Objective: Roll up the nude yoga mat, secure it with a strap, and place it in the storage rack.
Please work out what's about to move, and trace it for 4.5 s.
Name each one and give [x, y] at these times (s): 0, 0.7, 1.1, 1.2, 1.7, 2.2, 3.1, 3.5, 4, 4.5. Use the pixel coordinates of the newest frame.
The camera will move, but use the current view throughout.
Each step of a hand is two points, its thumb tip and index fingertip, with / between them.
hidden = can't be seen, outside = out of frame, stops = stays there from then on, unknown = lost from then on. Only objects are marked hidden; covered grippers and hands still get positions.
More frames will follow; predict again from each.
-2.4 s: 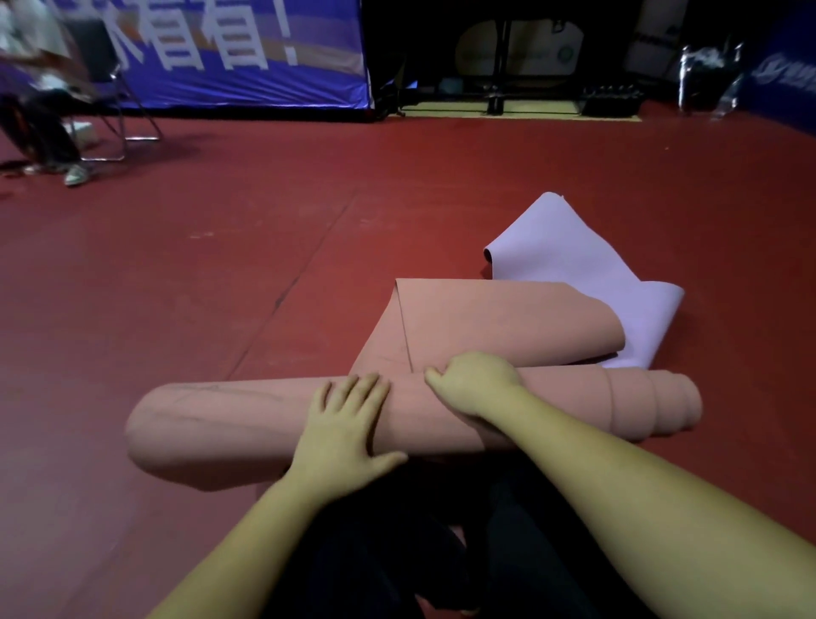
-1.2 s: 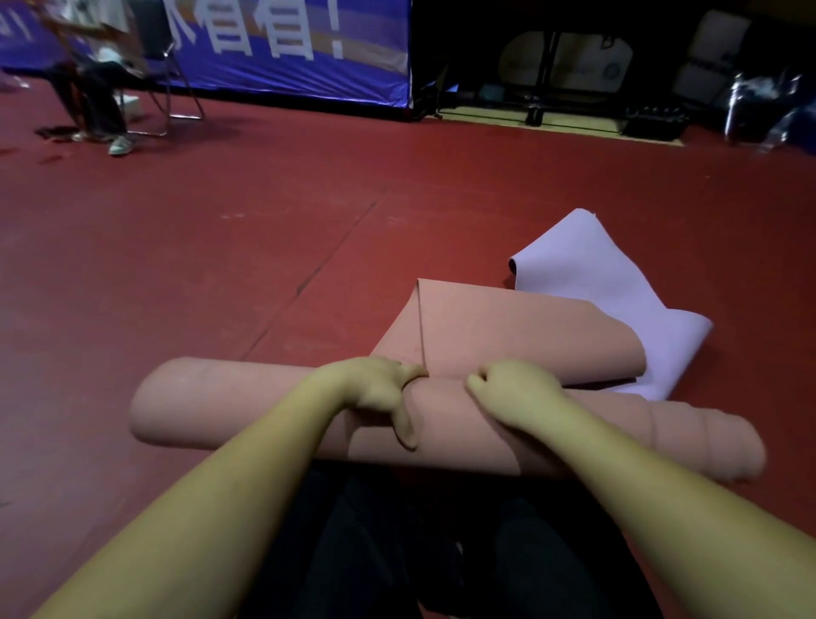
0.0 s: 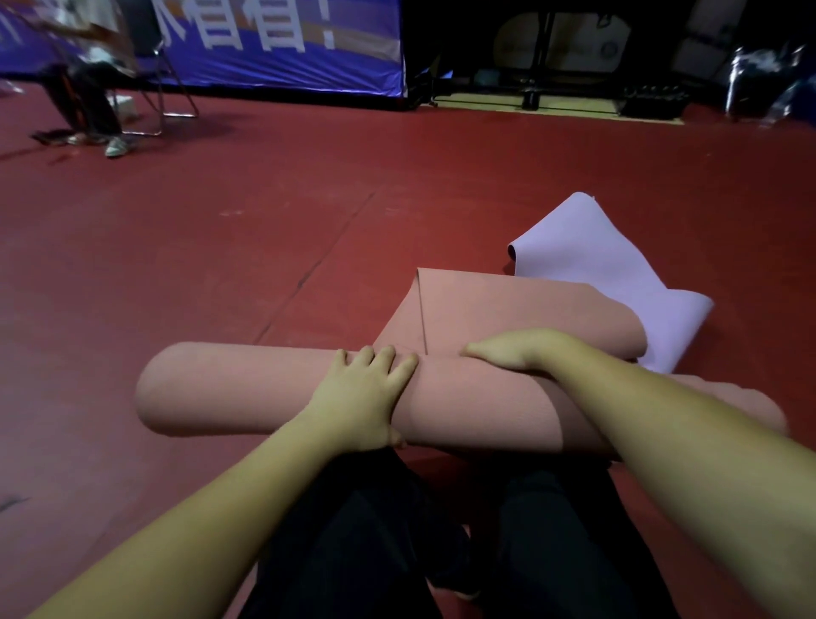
rolled nude-pink yoga mat: [456, 403] [427, 403] [428, 397] [426, 393] [433, 389] [444, 424] [437, 386] [441, 376] [519, 185] [657, 304]
left hand: [403, 439]/[408, 353] [406, 408]/[418, 367] [420, 386]/[414, 354] [416, 388]/[400, 353] [389, 458]/[387, 371] [416, 468]/[414, 367] [383, 411]/[396, 423] [370, 396]/[390, 377] [450, 169]/[496, 170] [580, 307]/[614, 331]
right hand: [465, 347]/[473, 353] [462, 373]/[481, 362] [460, 369]/[479, 354] [457, 359]/[476, 353] [458, 345]/[482, 360] [476, 362]/[492, 369] [446, 337]/[470, 342] [452, 325]/[472, 331] [587, 202]/[574, 217] [690, 401]/[658, 395]

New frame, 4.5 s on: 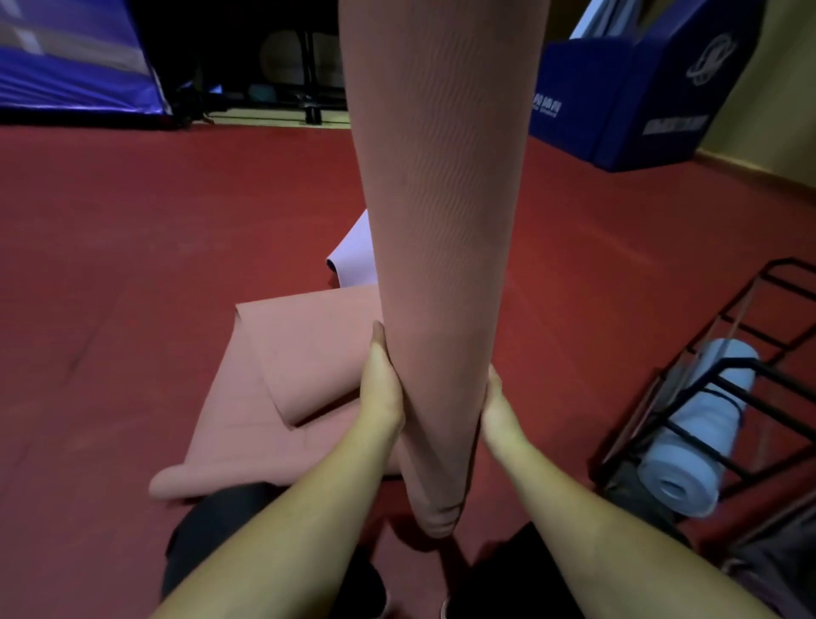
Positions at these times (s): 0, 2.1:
rolled nude-pink yoga mat: [440, 300] [479, 414]
left hand: [381, 321]/[415, 332] [431, 311]/[464, 321]
right hand: [483, 369]/[462, 372] [538, 334]/[535, 320]

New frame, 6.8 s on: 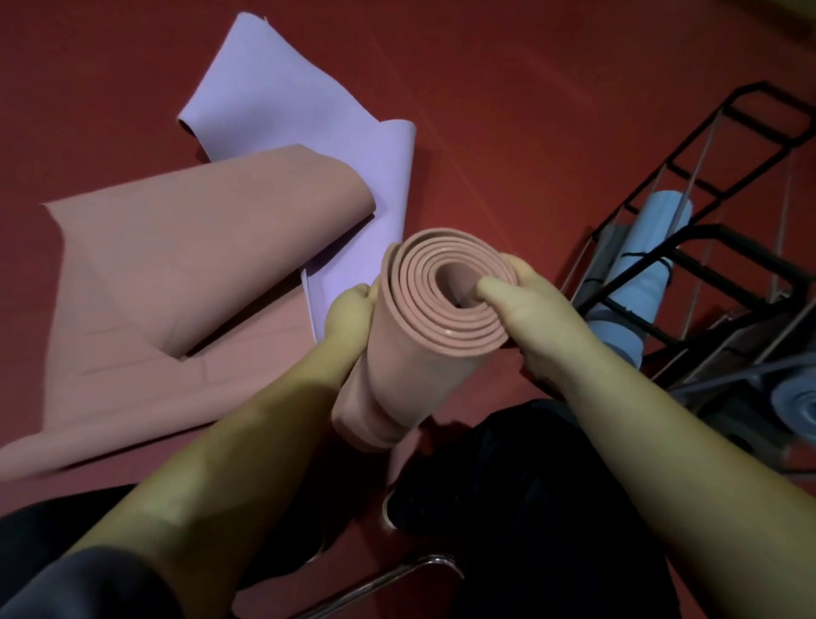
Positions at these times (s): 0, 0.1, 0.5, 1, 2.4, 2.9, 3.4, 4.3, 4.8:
rolled nude-pink yoga mat: [411, 370] [409, 371] [433, 351] [466, 349] [519, 370] [452, 388] [375, 467] [375, 423] [373, 406]
black elastic strap: hidden hidden hidden hidden [592, 448] [592, 316] [422, 294] [407, 322] [366, 357]
right hand: [472, 290]/[464, 267] [470, 284]/[465, 267] [522, 269]/[507, 261] [527, 283]/[523, 286] [587, 454]/[576, 461] [593, 311]/[593, 303] [409, 275]/[373, 267] [469, 373]/[478, 400] [384, 492]/[368, 458]

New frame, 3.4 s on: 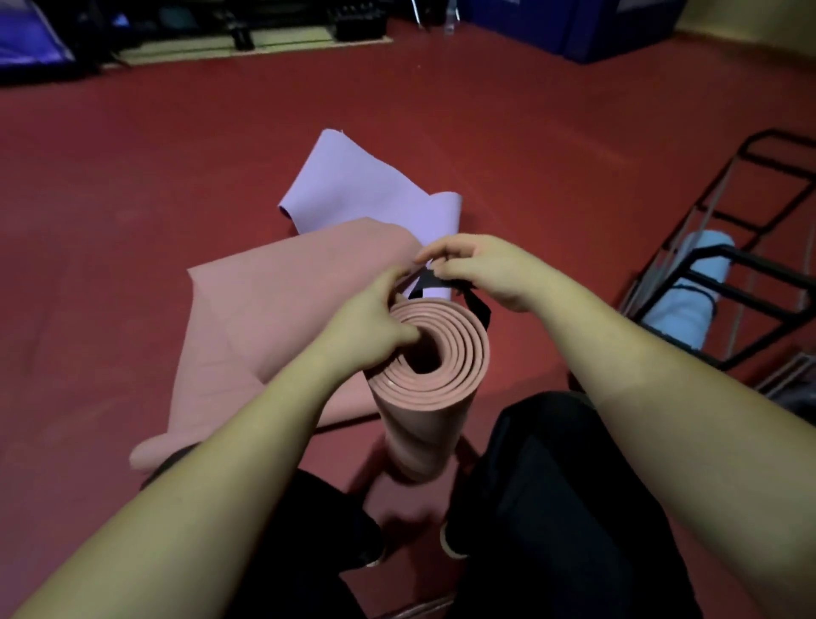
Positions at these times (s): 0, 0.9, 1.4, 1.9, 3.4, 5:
rolled nude-pink yoga mat: [423, 408] [424, 388] [423, 381] [430, 378] [421, 368] [432, 368]
black elastic strap: [453, 283] [443, 303] [416, 335] [451, 320] [424, 317] [431, 344]
left hand: [414, 331]/[414, 265] [402, 294]/[403, 276] [398, 291]/[409, 259] [419, 285]/[437, 261] [364, 282]/[386, 285] [392, 277]/[403, 299]
right hand: [444, 272]/[420, 265] [485, 329]/[492, 348] [430, 426]/[419, 407] [456, 283]/[460, 336] [452, 273]/[466, 319] [490, 361]/[472, 354]

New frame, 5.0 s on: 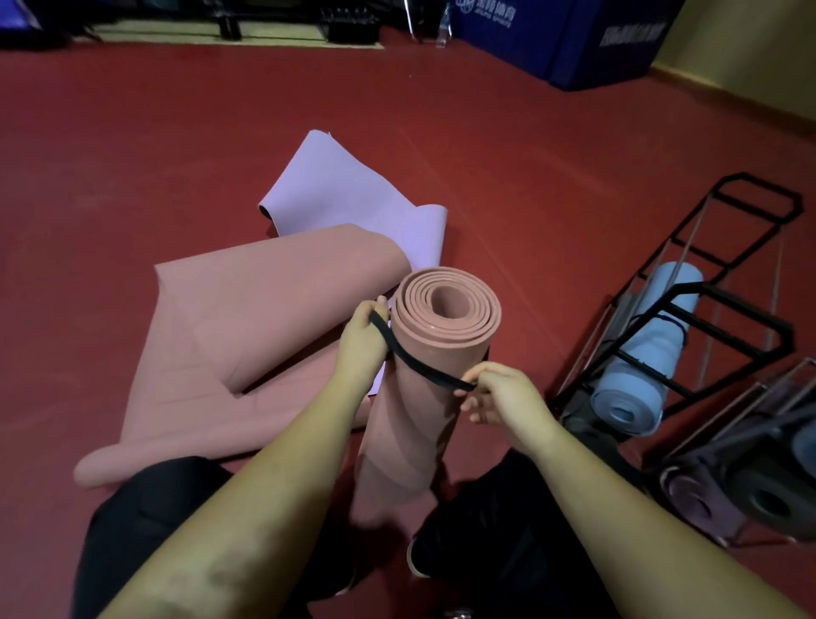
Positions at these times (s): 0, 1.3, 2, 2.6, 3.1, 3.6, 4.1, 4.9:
rolled nude-pink yoga mat: [421, 396] [415, 396] [416, 398] [415, 395] [424, 407] [429, 422] [418, 418] [408, 370]
black elastic strap: [418, 366] [412, 388] [412, 415] [412, 420] [412, 420] [412, 420] [412, 420] [406, 399]
left hand: [383, 297]/[393, 320] [390, 323]/[392, 324] [375, 378]/[389, 374] [367, 286]/[375, 314] [389, 312]/[390, 340] [388, 339]/[385, 358] [379, 309]/[383, 326] [364, 317]/[383, 324]
right hand: [480, 390]/[463, 383] [455, 412]/[452, 394] [476, 428]/[456, 412] [485, 295]/[470, 303] [461, 309]/[459, 297] [409, 343]/[418, 286] [413, 316]/[420, 282] [452, 333]/[434, 338]

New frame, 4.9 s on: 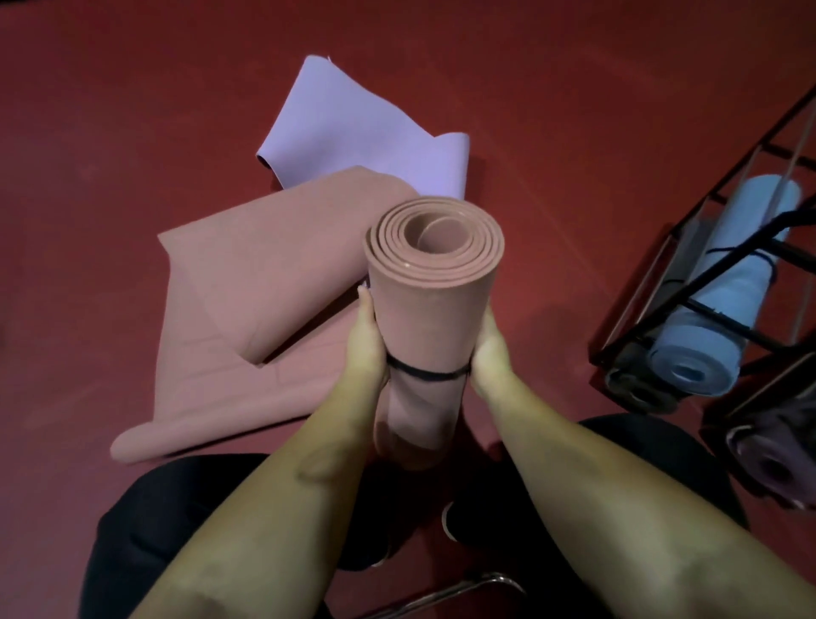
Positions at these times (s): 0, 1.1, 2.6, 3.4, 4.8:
rolled nude-pink yoga mat: [427, 347] [432, 310] [434, 304] [501, 220] hidden
black elastic strap: [428, 374] [432, 339] [429, 355] [508, 201] hidden
left hand: [368, 288]/[394, 292] [400, 287]/[411, 294] [378, 283]/[400, 285] [389, 192]/[420, 227] unknown
right hand: [477, 299]/[457, 307] [462, 294]/[447, 306] [490, 300]/[467, 294] [569, 238]/[522, 238] unknown

